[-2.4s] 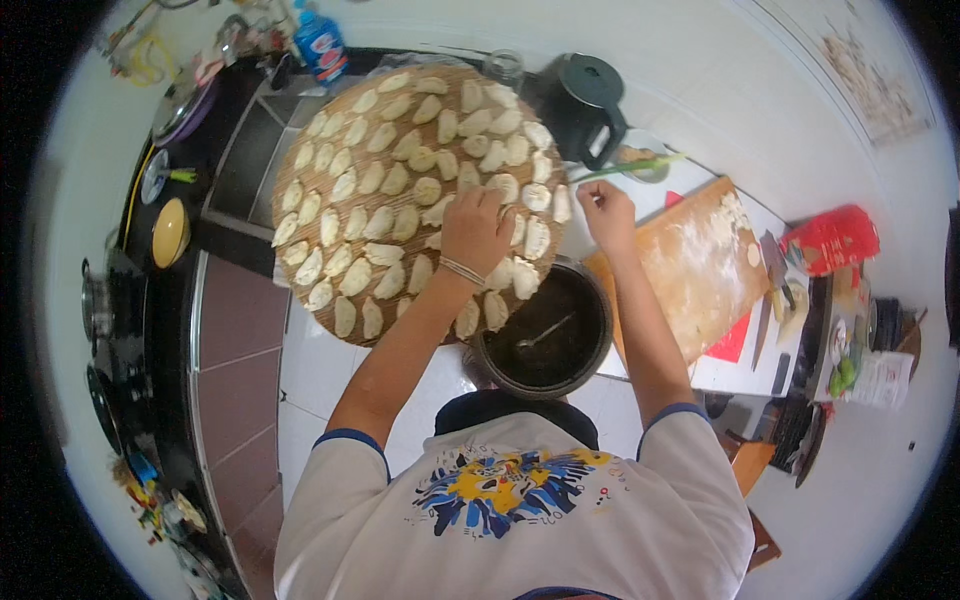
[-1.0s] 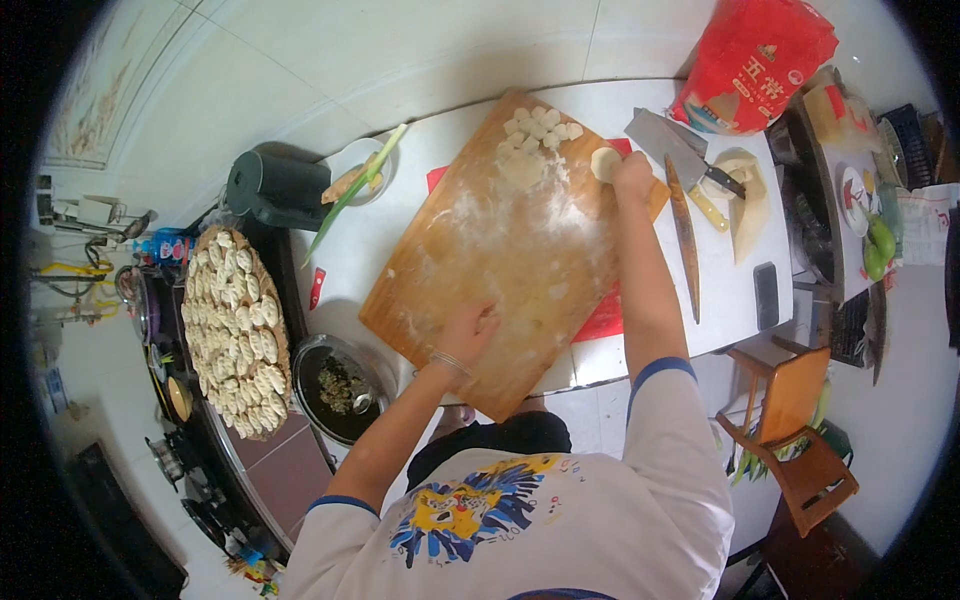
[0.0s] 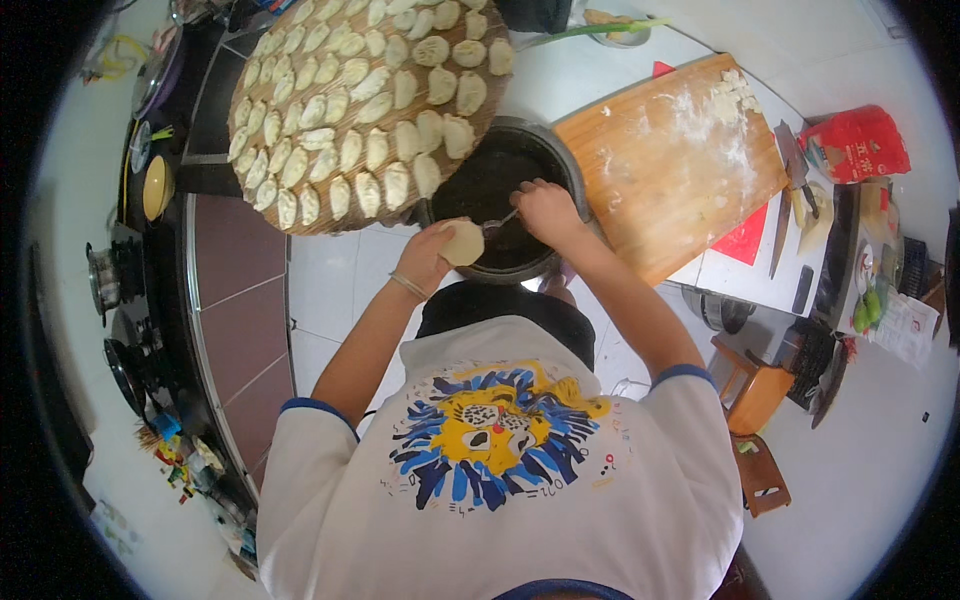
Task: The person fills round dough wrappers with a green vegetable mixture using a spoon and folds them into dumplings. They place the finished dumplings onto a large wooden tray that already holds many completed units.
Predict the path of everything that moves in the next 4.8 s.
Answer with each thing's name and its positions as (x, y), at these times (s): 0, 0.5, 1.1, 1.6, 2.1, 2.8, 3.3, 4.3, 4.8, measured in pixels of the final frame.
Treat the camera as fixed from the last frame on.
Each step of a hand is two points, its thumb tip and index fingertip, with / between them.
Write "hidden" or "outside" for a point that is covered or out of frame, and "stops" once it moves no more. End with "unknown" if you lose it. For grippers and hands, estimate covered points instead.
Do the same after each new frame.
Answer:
metal spoon: (499, 222) (516, 228) (496, 218) (495, 239) (507, 219) (518, 232) (521, 209) (531, 210) (504, 237)
dough wrapper / dumpling: (462, 243) (378, 268) (384, 264) (387, 274) (418, 255) (418, 248) (396, 254) (396, 265) (393, 265)
left hand: (451, 229)/(467, 221) (410, 247)/(427, 240) (415, 242)/(429, 233) (415, 242)/(431, 237) (430, 196)/(480, 206) (427, 189)/(477, 202) (410, 207)/(450, 213) (410, 225)/(439, 227) (408, 225)/(437, 227)
right hand: (524, 209)/(524, 205) (529, 207)/(533, 207) (503, 228)/(504, 221) (524, 249)/(529, 248) (539, 237)/(542, 232) (550, 248)/(554, 242) (548, 231)/(551, 224) (532, 230)/(536, 220) (533, 243)/(533, 239)

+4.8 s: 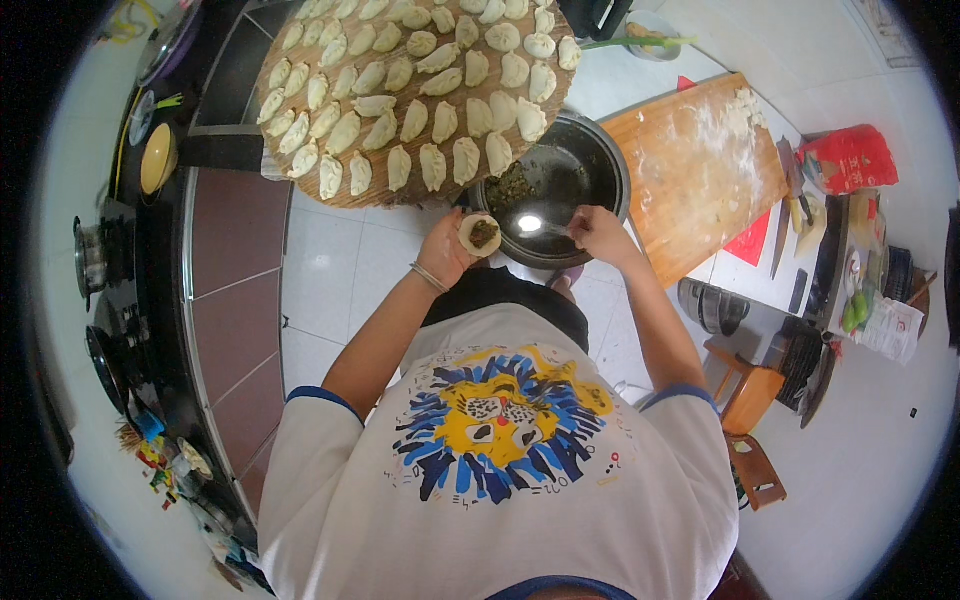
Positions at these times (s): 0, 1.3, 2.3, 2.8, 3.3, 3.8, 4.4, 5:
metal spoon: (547, 226) hidden hidden hidden (565, 206) stops
dough wrapper / dumpling: (480, 234) (531, 203) (591, 212) (588, 220) (589, 202) (593, 207) stops
left hand: (456, 207)/(484, 212) (495, 166)/(540, 181) (583, 192)/(608, 190) (595, 191)/(611, 198) (557, 171)/(592, 182) (569, 180)/(600, 191) (573, 181)/(599, 189) (589, 194)/(607, 200)
right hand: (575, 234)/(575, 230) (554, 231)/(553, 227) (614, 230)/(620, 222) (607, 220)/(613, 210) (640, 204)/(646, 183) (617, 218)/(624, 214) (624, 214)/(632, 204) (620, 212)/(622, 198)

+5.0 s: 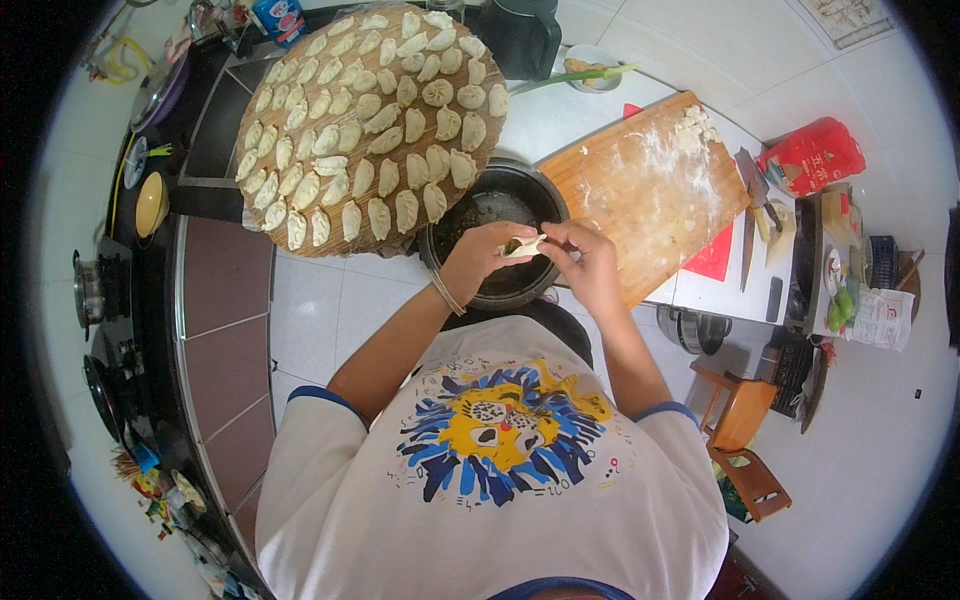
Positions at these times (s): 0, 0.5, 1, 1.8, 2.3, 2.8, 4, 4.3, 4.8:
left hand: (512, 232)/(534, 235) (521, 248)/(534, 237) (509, 217)/(544, 222) (522, 238)/(550, 234) (518, 233)/(550, 249) (516, 232)/(549, 249) (509, 223)/(545, 246) (508, 219)/(545, 245) (494, 212)/(536, 226)
right hand: (548, 246)/(549, 232) (545, 250)/(544, 241) (542, 246)/(546, 227) (546, 258)/(548, 252) (540, 260)/(540, 249) (536, 262)/(536, 253) (538, 250)/(536, 243) (534, 248)/(530, 236) (534, 246)/(521, 223)

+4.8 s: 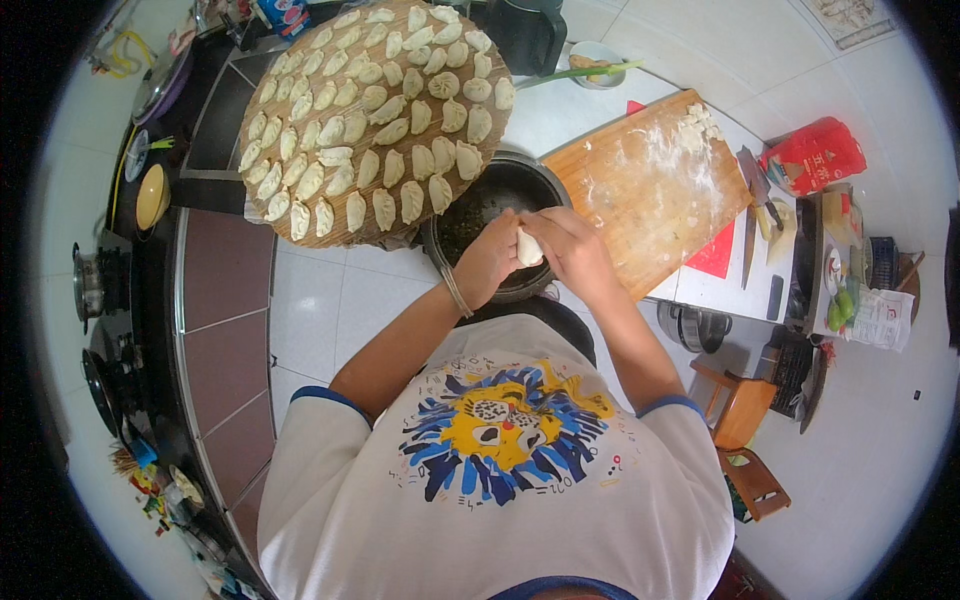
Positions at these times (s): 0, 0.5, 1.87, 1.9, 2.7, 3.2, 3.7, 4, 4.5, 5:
dough wrapper / dumpling: (528, 247) (512, 221) (517, 241) (518, 243) (519, 254) (524, 258) (519, 255) (498, 224) (469, 221) (496, 182)
left hand: (500, 204)/(541, 218) (468, 190)/(526, 196) (484, 208)/(535, 216) (484, 209)/(536, 217) (507, 216)/(546, 229) (507, 211)/(553, 237) (496, 208)/(546, 226) (452, 194)/(518, 189) (433, 204)/(492, 193) (468, 177)/(501, 175)
right hand: (540, 237)/(528, 214) (542, 249)/(537, 237) (553, 246)/(545, 234) (553, 246)/(543, 237) (546, 249)/(539, 237) (553, 249)/(546, 237) (538, 238)/(530, 222) (526, 247)/(533, 234) (497, 242)/(499, 228) (494, 199)/(503, 184)

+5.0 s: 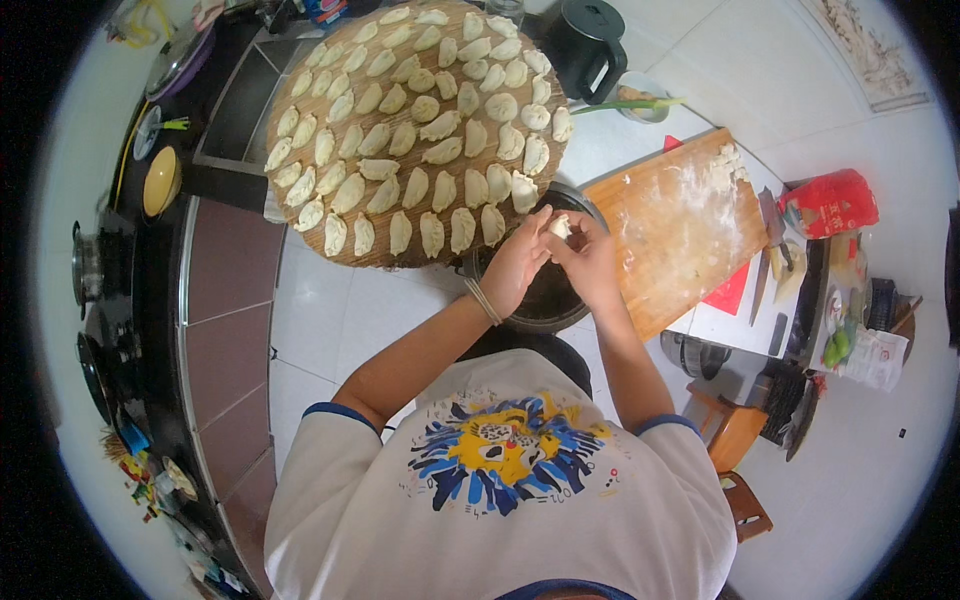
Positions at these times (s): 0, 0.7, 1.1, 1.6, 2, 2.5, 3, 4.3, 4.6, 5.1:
metal spoon: hidden (539, 262) (539, 262) (539, 262) (539, 262) (539, 262) (539, 262) (545, 262) (540, 280) (528, 287)
dough wrapper / dumpling: (559, 226) (557, 87) stops
round dough wrapper: (720, 175) (720, 175) (720, 175) (720, 175) (720, 175) (719, 190) (648, 262) (484, 274) stops
left hand: (525, 213)/(553, 210) (513, 144)/(534, 148) (524, 174)/(542, 176) (653, 220)/(655, 222) (668, 249)/(669, 248) (651, 253)/(647, 250) (631, 269)/(633, 258) (472, 270)/(482, 260) stops
right hand: (546, 236)/(555, 221) (550, 94)/(562, 91) (583, 95)/(580, 105) (687, 202)/(684, 205) (714, 179)/(718, 175) (705, 196)/(705, 195) (655, 263)/(652, 256) (545, 272)/(550, 278) (546, 286)/(548, 282) (540, 297)/(542, 296)

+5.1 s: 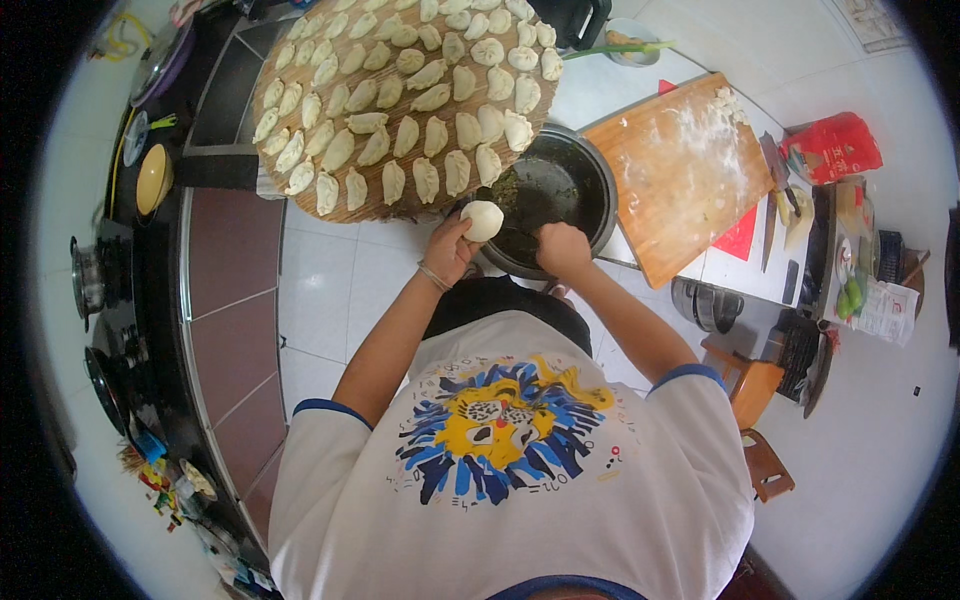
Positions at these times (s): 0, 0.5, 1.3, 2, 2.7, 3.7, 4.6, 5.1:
metal spoon: (533, 234) (565, 205) (572, 216) (534, 228) (540, 219) (557, 221) (543, 204) (533, 227)
round dough wrapper: (482, 220) (503, 220) (506, 223) (475, 225) (510, 225) (507, 225) (459, 235) (467, 231)
left hand: (469, 219)/(477, 206) (474, 202)/(499, 200) (471, 200)/(502, 200) (448, 213)/(465, 210) (474, 202)/(515, 208) (480, 196)/(511, 203) (428, 219)/(453, 213) (437, 215)/(460, 209)
right hand: (546, 245)/(548, 245) (588, 224)/(581, 216) (591, 233)/(585, 221) (543, 237)/(548, 238) (565, 233)/(557, 220) (593, 229)/(588, 229) (569, 218)/(568, 216) (544, 235)/(545, 236)

